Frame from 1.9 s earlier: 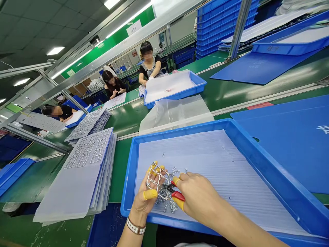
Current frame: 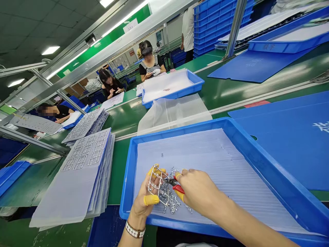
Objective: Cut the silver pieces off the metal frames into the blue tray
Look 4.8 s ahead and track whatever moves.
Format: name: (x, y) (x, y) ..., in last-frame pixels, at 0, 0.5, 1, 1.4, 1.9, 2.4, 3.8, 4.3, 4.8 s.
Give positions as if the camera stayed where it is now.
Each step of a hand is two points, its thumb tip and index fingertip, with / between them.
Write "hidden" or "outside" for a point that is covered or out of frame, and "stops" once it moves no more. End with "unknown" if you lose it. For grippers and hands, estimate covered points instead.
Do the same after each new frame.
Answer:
red-handled cutters: (175, 185) (184, 176) (170, 167) (172, 176) (171, 181) (171, 181) (171, 190) stops
silver metal frame: (159, 185) (162, 184) (165, 193) (154, 187) (155, 185) (157, 186) (158, 183) (154, 181) (154, 180)
left hand: (158, 199)/(156, 166) (169, 200)/(148, 169) (150, 203)/(169, 168) (150, 203)/(154, 169) (158, 209)/(159, 170) (160, 210)/(160, 170) (162, 204)/(159, 168) (153, 193)/(153, 164) (157, 195)/(153, 165)
right hand: (179, 185)/(181, 184) (172, 178)/(176, 177) (171, 172)/(167, 173) (171, 175)/(169, 170) (172, 182)/(172, 179) (174, 181)/(176, 181) (175, 190)/(176, 188) stops

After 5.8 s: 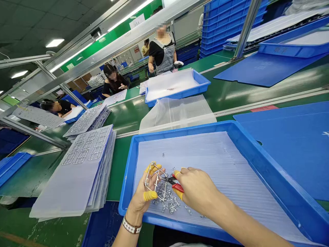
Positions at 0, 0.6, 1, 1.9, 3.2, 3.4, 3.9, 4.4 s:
red-handled cutters: (175, 183) (173, 182) (175, 183) (186, 185) (190, 183) (185, 187) (186, 194) (196, 193)
silver metal frame: (155, 180) (155, 181) (157, 182) (143, 174) (98, 241) (98, 241) hidden hidden
left hand: (155, 194)/(155, 164) (157, 199)/(156, 165) (158, 198)/(157, 165) (124, 173)/(139, 160) outside outside (147, 199)/(150, 200) (156, 202)/(155, 207)
right hand: (177, 185)/(179, 182) (176, 183)/(178, 181) (179, 184)/(180, 181) (181, 187)/(179, 180) (183, 187)/(186, 176) (180, 188)/(181, 181) (183, 194)/(180, 188) (193, 193)/(189, 186)

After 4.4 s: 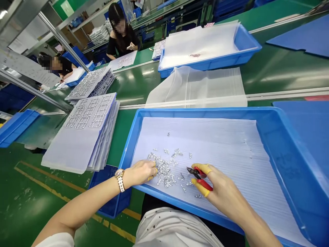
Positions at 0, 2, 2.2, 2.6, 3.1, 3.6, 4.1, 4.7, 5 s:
red-handled cutters: (199, 177) hidden hidden hidden (202, 166) (212, 168) (196, 163) (196, 171) (191, 168)
silver metal frame: (96, 123) (96, 123) (96, 123) (96, 123) (95, 126) (85, 119) (165, 163) (168, 167) (170, 180)
left hand: (153, 175)/(152, 179) (139, 164)/(138, 160) (95, 126)/(96, 125) (92, 115)/(90, 114) (94, 119)/(92, 118) (87, 117)/(83, 119) (152, 162)/(149, 162) (157, 168)/(153, 167) (154, 186)/(165, 153)

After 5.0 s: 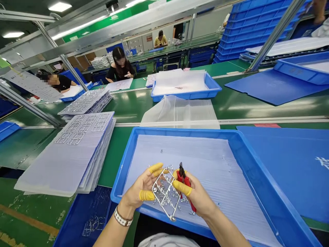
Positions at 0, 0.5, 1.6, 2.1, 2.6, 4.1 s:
red-handled cutters: (184, 180) (181, 169) (171, 176) (170, 177) (170, 178) (170, 189)
silver metal frame: (167, 193) (164, 178) (157, 178) (157, 178) (157, 179) (153, 174)
left hand: (154, 197)/(162, 167) (158, 190)/(164, 156) (157, 193)/(160, 161) (158, 197)/(160, 162) (158, 200)/(160, 162) (148, 181)/(152, 156)
right hand: (172, 180)/(177, 180) (171, 167)/(174, 167) (175, 177)/(169, 167) (174, 178)/(170, 172) (175, 178)/(172, 175) (175, 189)/(171, 182)

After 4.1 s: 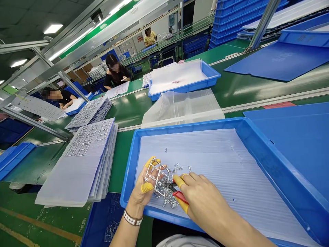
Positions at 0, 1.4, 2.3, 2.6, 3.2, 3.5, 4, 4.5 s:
red-handled cutters: (176, 191) (174, 190) (171, 190) (173, 189) (175, 181) stops
left hand: (151, 186)/(154, 159) (156, 187)/(155, 158) (157, 188)/(155, 159) (152, 182)/(154, 158) (150, 188)/(155, 160) (151, 189)/(155, 160) (152, 189)/(155, 160) (154, 192)/(156, 160)
right hand: (182, 190)/(177, 184) (179, 189)/(176, 184) (182, 194)/(179, 191) (182, 192)/(180, 188) (178, 182)/(177, 176) (177, 182)/(177, 177) (178, 182)/(177, 176) (179, 182)/(178, 179)

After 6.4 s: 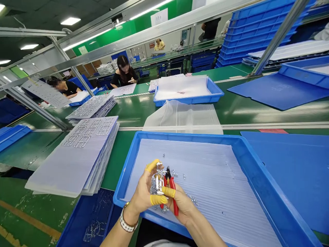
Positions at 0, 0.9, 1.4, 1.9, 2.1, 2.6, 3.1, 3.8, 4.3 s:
red-handled cutters: (169, 185) (170, 188) (182, 182) (241, 188) (249, 188) (250, 219) (202, 183) (186, 176) (170, 185)
silver metal frame: (159, 183) (167, 189) (167, 181) (226, 188) (230, 185) (212, 202) (175, 189) (162, 186) (160, 177)
left hand: (165, 202)/(158, 161) (180, 217)/(164, 165) (175, 200)/(156, 161) (237, 209)/(224, 169) (241, 206)/(227, 167) (212, 220)/(194, 182) (165, 188)/(175, 177) (153, 188)/(165, 167) (155, 187)/(161, 161)
right hand: (160, 187)/(160, 181) (163, 192)/(164, 190) (172, 182)/(175, 168) (239, 196)/(236, 178) (243, 194)/(241, 177) (232, 212)/(226, 198) (195, 187)/(193, 185) (181, 181)/(178, 173) (175, 186)/(170, 180)

